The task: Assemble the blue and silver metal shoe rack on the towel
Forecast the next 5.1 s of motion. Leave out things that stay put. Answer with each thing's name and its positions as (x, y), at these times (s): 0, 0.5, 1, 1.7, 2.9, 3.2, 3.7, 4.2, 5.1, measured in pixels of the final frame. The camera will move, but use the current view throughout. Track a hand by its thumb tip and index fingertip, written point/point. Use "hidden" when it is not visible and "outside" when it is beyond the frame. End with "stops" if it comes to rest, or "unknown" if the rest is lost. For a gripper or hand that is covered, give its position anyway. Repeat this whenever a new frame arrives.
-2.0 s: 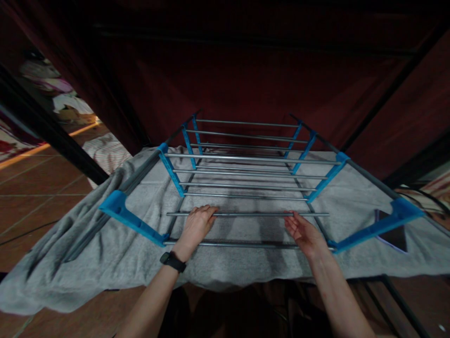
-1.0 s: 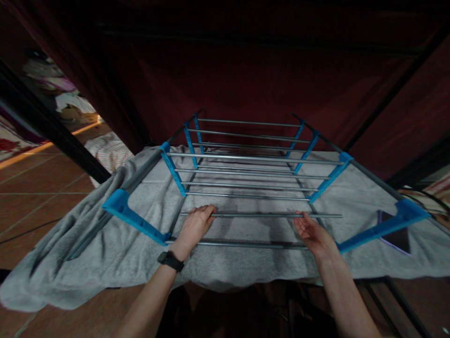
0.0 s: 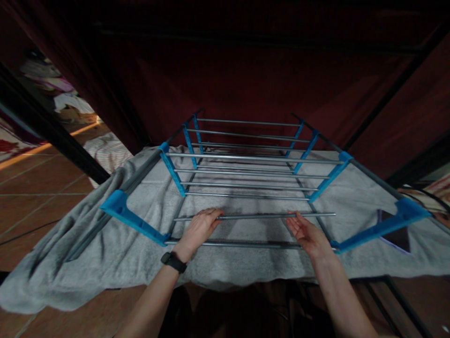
silver metal rod: (255, 216) (247, 214) (247, 213) (252, 211) (240, 200) (226, 197) (197, 189) (249, 191) (229, 213)
left hand: (221, 221)/(224, 216) (215, 216)/(220, 214) (206, 213)/(210, 212) (185, 204)/(184, 197) (196, 188)/(187, 179) (212, 193)/(205, 182) (223, 201)/(215, 182) (214, 203)/(223, 189) (215, 218)/(228, 210)
right hand: (296, 216)/(297, 214) (301, 216)/(302, 213) (313, 220)/(317, 217) (319, 226)/(329, 220) (306, 222)/(308, 217) (294, 222)/(296, 219) (272, 225)/(272, 217) (281, 221)/(280, 215) (290, 216)/(290, 214)

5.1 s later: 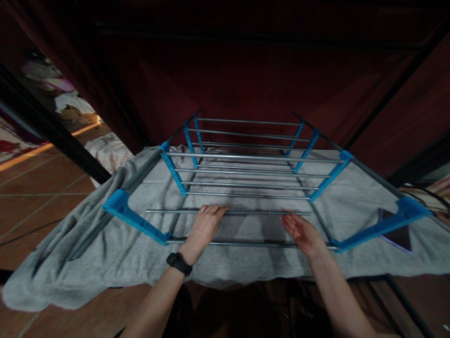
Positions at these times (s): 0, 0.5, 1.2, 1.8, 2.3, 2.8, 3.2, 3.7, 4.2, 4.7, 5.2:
silver metal rod: (229, 212) (247, 215) (255, 216) (257, 215) (257, 216) (255, 217) (250, 217) (248, 216) (246, 217) (243, 218) (243, 215)
left hand: (216, 218)/(229, 210) (209, 215)/(216, 214) (193, 216)/(197, 215) (197, 216)/(202, 212) (199, 217)/(202, 215) (208, 220)/(211, 220) (218, 221)/(222, 221) (223, 221)/(226, 219) (226, 221)/(228, 219) (223, 221)/(227, 218) (223, 219)/(228, 214)
right hand: (290, 215)/(291, 213) (306, 218)/(306, 215) (317, 220)/(317, 218) (300, 219)/(301, 215) (300, 218)/(300, 215) (295, 219)/(297, 215) (290, 219)/(292, 216) (289, 219)/(290, 215) (291, 218)/(291, 214) stops

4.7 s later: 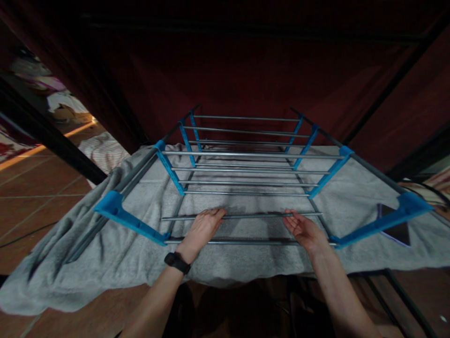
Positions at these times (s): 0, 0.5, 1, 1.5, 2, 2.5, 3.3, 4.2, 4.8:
silver metal rod: (242, 216) (243, 213) (241, 213) (241, 213) (240, 212) (240, 213) (240, 213) (251, 212) (242, 212)
left hand: (222, 220)/(226, 217) (222, 217)/(227, 213) (224, 217)/(227, 214) (226, 217)/(227, 212) (225, 216)/(227, 213) (227, 217)/(228, 214) (226, 217)/(230, 213) (216, 214)/(217, 214) (222, 218)/(229, 213)
right hand: (292, 215)/(294, 211) (292, 215)/(293, 211) (293, 215)/(293, 212) (294, 215)/(295, 212) (293, 215)/(294, 211) (292, 215)/(293, 211) (293, 215)/(294, 211) (302, 214)/(303, 212) (295, 214)/(295, 211)

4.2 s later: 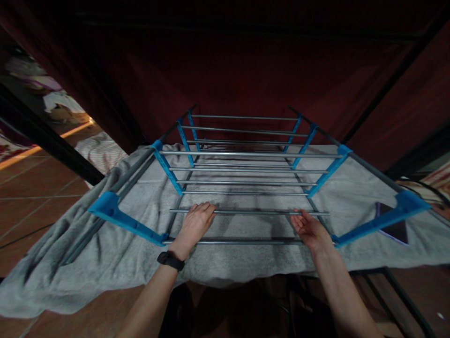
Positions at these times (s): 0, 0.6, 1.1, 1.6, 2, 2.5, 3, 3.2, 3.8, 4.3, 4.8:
silver metal rod: (250, 211) (241, 212) (240, 213) (240, 213) (240, 215) (253, 212) (255, 212) (256, 212) (247, 212) (242, 212) (243, 213)
left hand: (214, 214)/(216, 214) (221, 218)/(227, 213) (224, 218)/(228, 212) (226, 218)/(228, 213) (229, 220)/(230, 216) (209, 214)/(212, 213) (191, 214)/(195, 212) (191, 214)/(196, 211) (201, 215)/(204, 213) (216, 215)/(220, 213) (215, 220)/(227, 212)
right hand: (301, 214)/(302, 212) (293, 213)/(294, 211) (295, 213)/(296, 211) (293, 214)/(294, 210) (287, 213)/(289, 211) (295, 212)/(296, 211) (298, 213)/(299, 211) (298, 213)/(299, 210) (288, 212)/(288, 210) (295, 213)/(294, 210) (299, 213)/(300, 212)

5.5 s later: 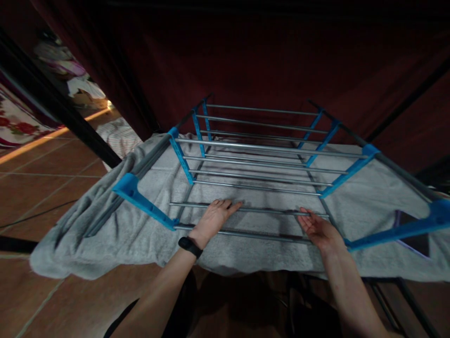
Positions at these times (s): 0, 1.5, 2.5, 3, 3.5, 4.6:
silver metal rod: (246, 209) (240, 205) (258, 203) (258, 198) (242, 191) (214, 182)
left hand: (225, 212)/(242, 204) (226, 208)/(233, 202) (194, 191)/(196, 187) (195, 177)/(188, 166) (181, 166)/(166, 153) (226, 181)/(222, 179)
right hand: (310, 216)/(310, 211) (317, 215)/(318, 211) (334, 220)/(337, 217) (334, 225)/(336, 218) (314, 217)/(315, 211) (294, 208)/(291, 211)

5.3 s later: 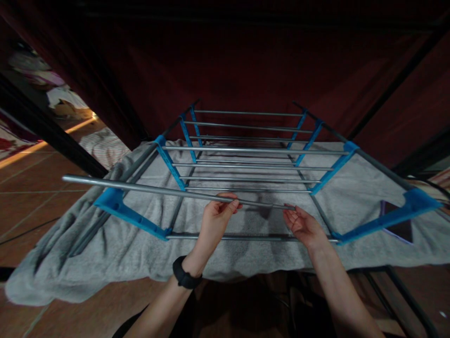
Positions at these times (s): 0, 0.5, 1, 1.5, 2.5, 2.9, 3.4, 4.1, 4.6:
silver metal rod: (221, 199) (239, 199) (243, 202) (247, 205) (259, 209) (256, 209) (255, 214) (251, 226) (246, 225)
left hand: (240, 202)/(237, 199) (228, 196)/(227, 194) (224, 198)/(224, 199) (232, 205)/(234, 202) (230, 216)/(238, 211) (228, 215)/(235, 211) (233, 218)/(235, 214) (235, 234)/(246, 228) (233, 230)/(243, 223)
right hand: (294, 210)/(293, 206) (312, 212)/(312, 209) (298, 210)/(298, 206) (297, 209)/(297, 208) (303, 203)/(303, 204) (313, 206)/(314, 205) (321, 213)/(320, 211) (310, 232)/(312, 227) (307, 229)/(308, 228)

